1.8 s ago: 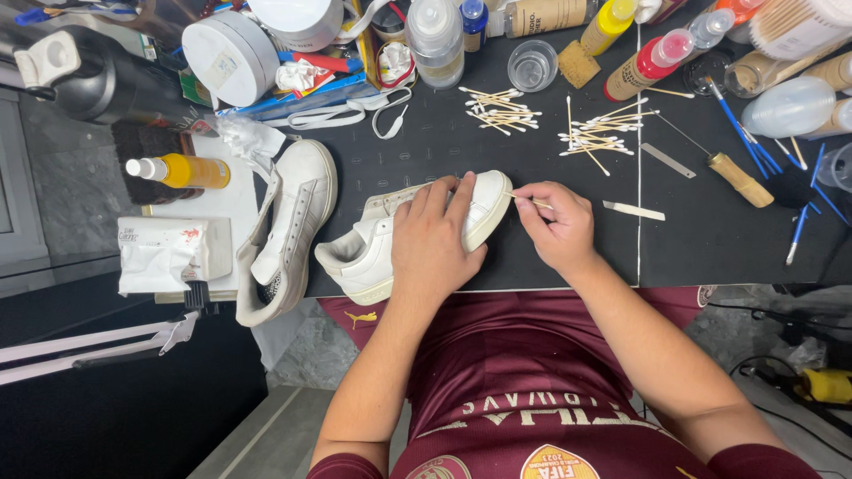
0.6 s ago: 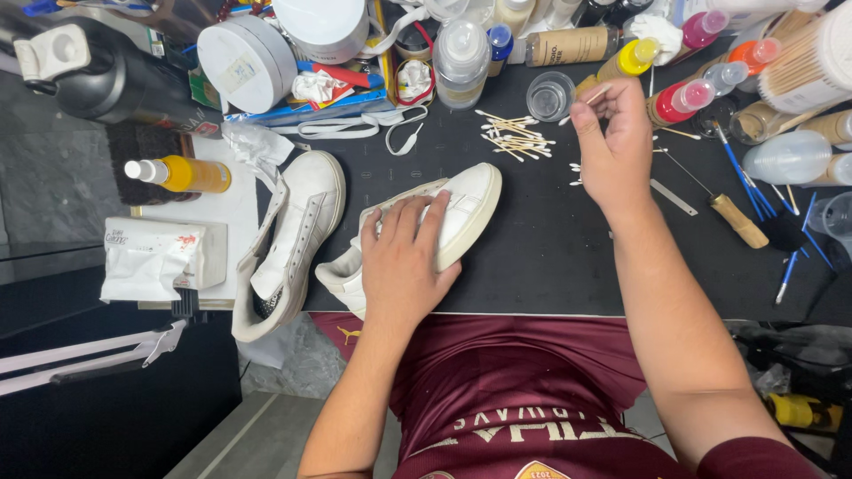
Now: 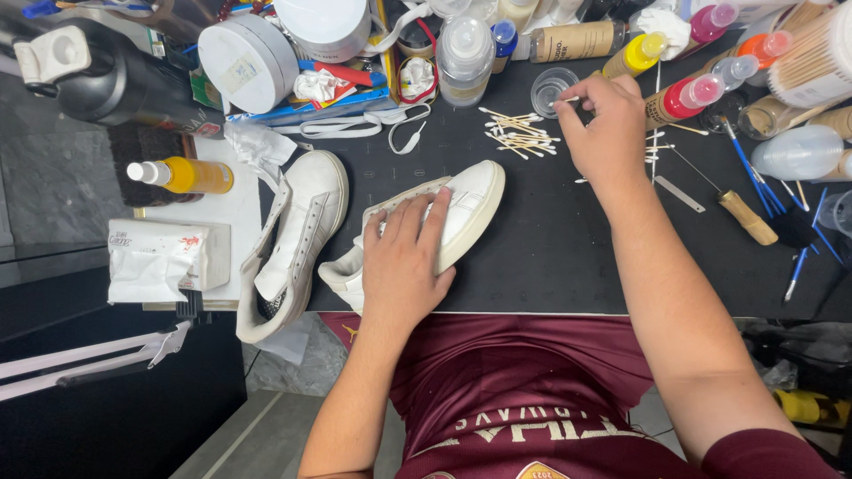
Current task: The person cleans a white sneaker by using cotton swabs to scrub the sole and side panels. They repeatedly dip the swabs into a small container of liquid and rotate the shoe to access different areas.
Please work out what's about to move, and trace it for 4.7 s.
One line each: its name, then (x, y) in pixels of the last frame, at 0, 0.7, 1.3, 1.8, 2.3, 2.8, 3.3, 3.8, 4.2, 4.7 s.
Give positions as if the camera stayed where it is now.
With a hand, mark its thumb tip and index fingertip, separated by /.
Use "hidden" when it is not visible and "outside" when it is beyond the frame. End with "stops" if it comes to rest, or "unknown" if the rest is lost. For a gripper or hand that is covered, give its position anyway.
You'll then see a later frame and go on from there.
wooden cotton swab: (570, 101) (534, 205) (532, 176) (520, 208) (514, 200) (505, 196) (505, 195) (509, 193) (498, 214) (524, 206)
right hand: (559, 106)/(567, 100) (532, 212)/(545, 208) (529, 180)/(529, 172) (508, 208)/(511, 200) (508, 205)/(509, 195) (506, 200)/(500, 187) (505, 201)/(499, 188) (508, 199)/(504, 186) (496, 221)/(495, 207) (516, 209)/(511, 195)

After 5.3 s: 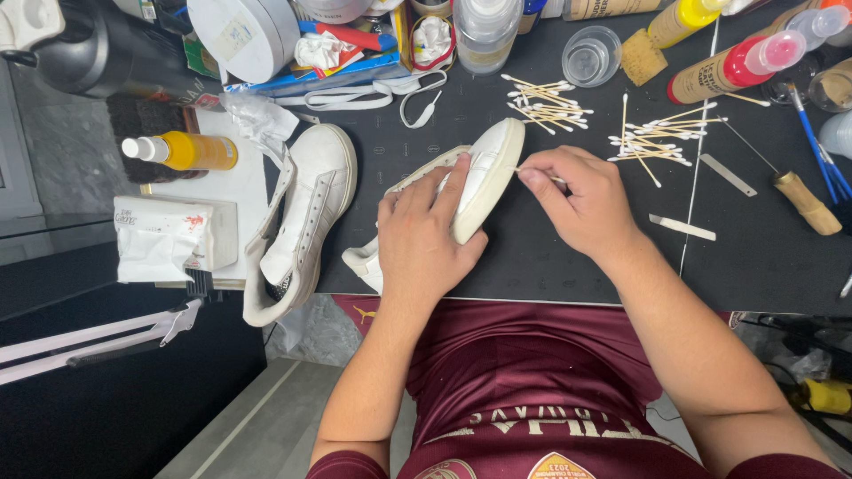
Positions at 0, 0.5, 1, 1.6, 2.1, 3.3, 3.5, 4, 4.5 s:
wooden cotton swab: (538, 174) (590, 95) (610, 57) (576, 123) (535, 144) (537, 153) stops
right hand: (528, 172)/(527, 166) (594, 101)/(598, 100) (616, 59)/(615, 62) (572, 122)/(565, 118) (535, 144)/(526, 140) (533, 150)/(527, 146) stops

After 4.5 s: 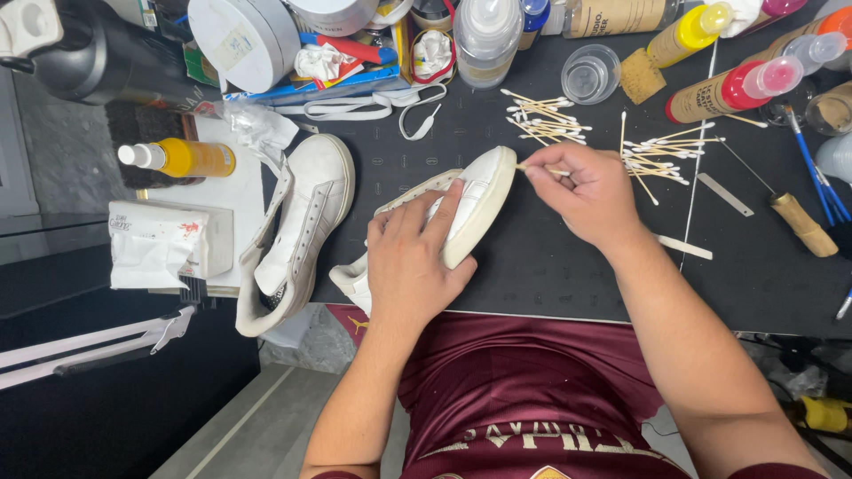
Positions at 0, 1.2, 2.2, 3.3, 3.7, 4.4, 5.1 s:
wooden cotton swab: (541, 170) (613, 86) (536, 177) (642, 171) hidden hidden hidden
left hand: (468, 263)/(459, 180) (466, 260)/(457, 178) (466, 259)/(455, 177) (470, 265)/(458, 181) (471, 257)/(448, 176) (475, 255)/(454, 173) (468, 250)/(447, 168)
right hand: (532, 170)/(529, 164) (607, 86)/(614, 83) (526, 180)/(522, 172) (638, 168)/(643, 164) (623, 173)/(632, 155) (700, 160)/(712, 154) (659, 178)/(676, 165)

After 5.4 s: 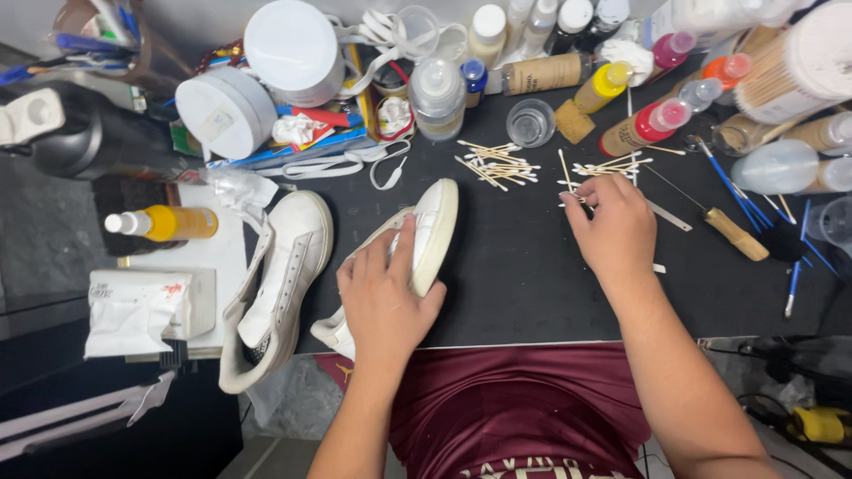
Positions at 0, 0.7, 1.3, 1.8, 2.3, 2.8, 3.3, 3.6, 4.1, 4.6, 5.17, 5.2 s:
white sneaker with beige stripes: (394, 267) (376, 271) (388, 270) (391, 268) (393, 268) (403, 272) stops
wooden cotton swab: (566, 170) (560, 171) (567, 172) (568, 167) (545, 162) (544, 134) (559, 147) (551, 124) (552, 127) (572, 155) (560, 141) (560, 144)
left hand: (438, 289)/(409, 217) (400, 319)/(371, 256) (395, 335)/(333, 298) (392, 336)/(335, 299) (395, 334)/(343, 298) (391, 350)/(356, 303) (387, 346)/(355, 301) stops
right hand: (565, 199)/(582, 199) (569, 198)/(577, 199) (574, 194)/(584, 192) (564, 176)/(574, 171) (547, 169)/(557, 162) (555, 144)/(563, 144) (566, 157)/(569, 155) (564, 137)/(568, 135) (561, 135)/(562, 131) (592, 167)/(570, 155) (568, 146)/(573, 145) (569, 148)/(575, 148)

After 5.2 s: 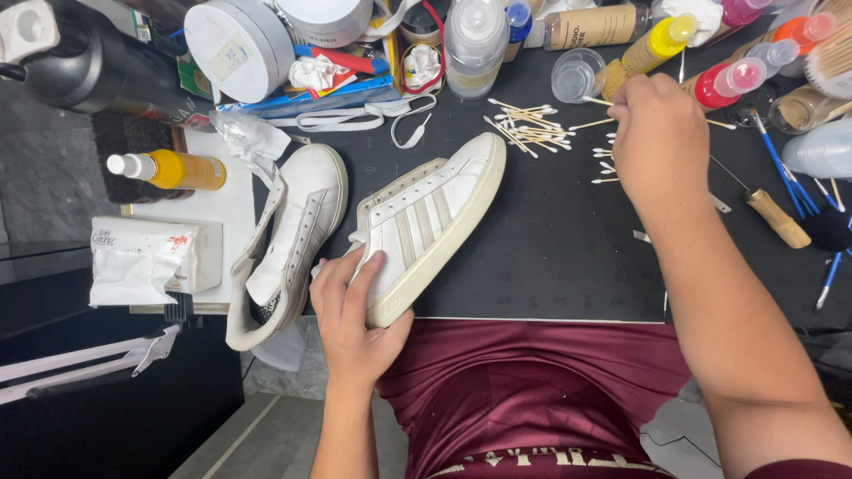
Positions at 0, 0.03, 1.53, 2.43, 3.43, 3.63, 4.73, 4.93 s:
white sneaker with beige stripes: (427, 226) (428, 226) (431, 230) (455, 219) stops
wooden cotton swab: (603, 102) (603, 107) (596, 80) (535, 211) (512, 239) (547, 189) (548, 185) (543, 193)
left hand: (405, 304)/(376, 256) (405, 304)/(376, 256) (417, 294)/(358, 263) (442, 296)/(384, 262) (440, 294)/(386, 262) (443, 294)/(386, 261) (444, 289)/(379, 257) (444, 289)/(381, 257)
right hand: (616, 108)/(622, 108) (617, 110)/(623, 110) (602, 89)/(607, 85) (526, 213)/(527, 205) (512, 232)/(513, 224) (543, 188)/(546, 182) (549, 185)/(549, 177) (534, 194)/(533, 186)

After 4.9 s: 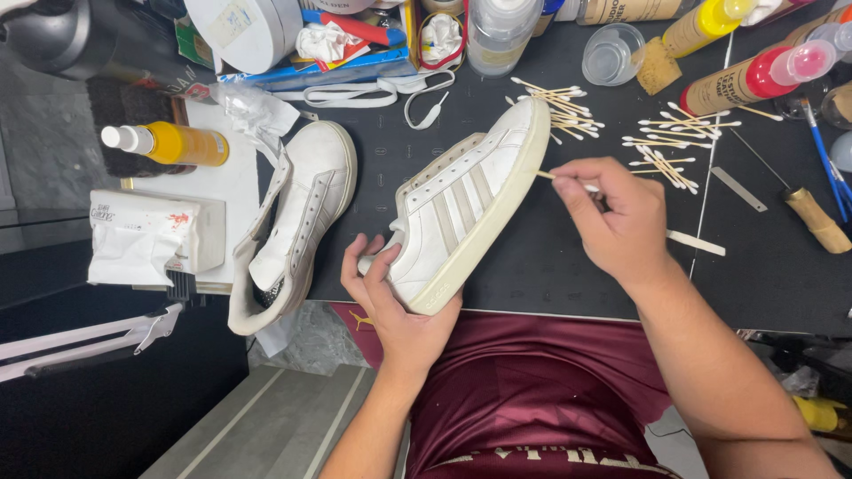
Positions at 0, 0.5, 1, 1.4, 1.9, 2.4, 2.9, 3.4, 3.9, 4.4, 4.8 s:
wooden cotton swab: (567, 182) (566, 171) (606, 124) (635, 63) (612, 118) (577, 147) (577, 149) (549, 187) (555, 202) (538, 240) (539, 244)
left hand: (455, 279)/(390, 244) (454, 281)/(391, 244) (454, 281)/(391, 244) (455, 283)/(392, 245) (455, 280)/(390, 243) (455, 281)/(390, 243) (455, 281)/(390, 244) (455, 282)/(391, 242) (466, 280)/(389, 236) (482, 284)/(406, 238) (481, 284)/(406, 235)
right hand: (558, 183)/(557, 174) (561, 163)/(558, 161) (602, 118)/(603, 123) (638, 65)/(641, 68) (616, 116)/(613, 119) (573, 145)/(569, 144) (572, 148)/(569, 146) (553, 181)/(550, 178) (559, 202)/(559, 194) (535, 241)/(534, 228) (531, 242)/(528, 231)

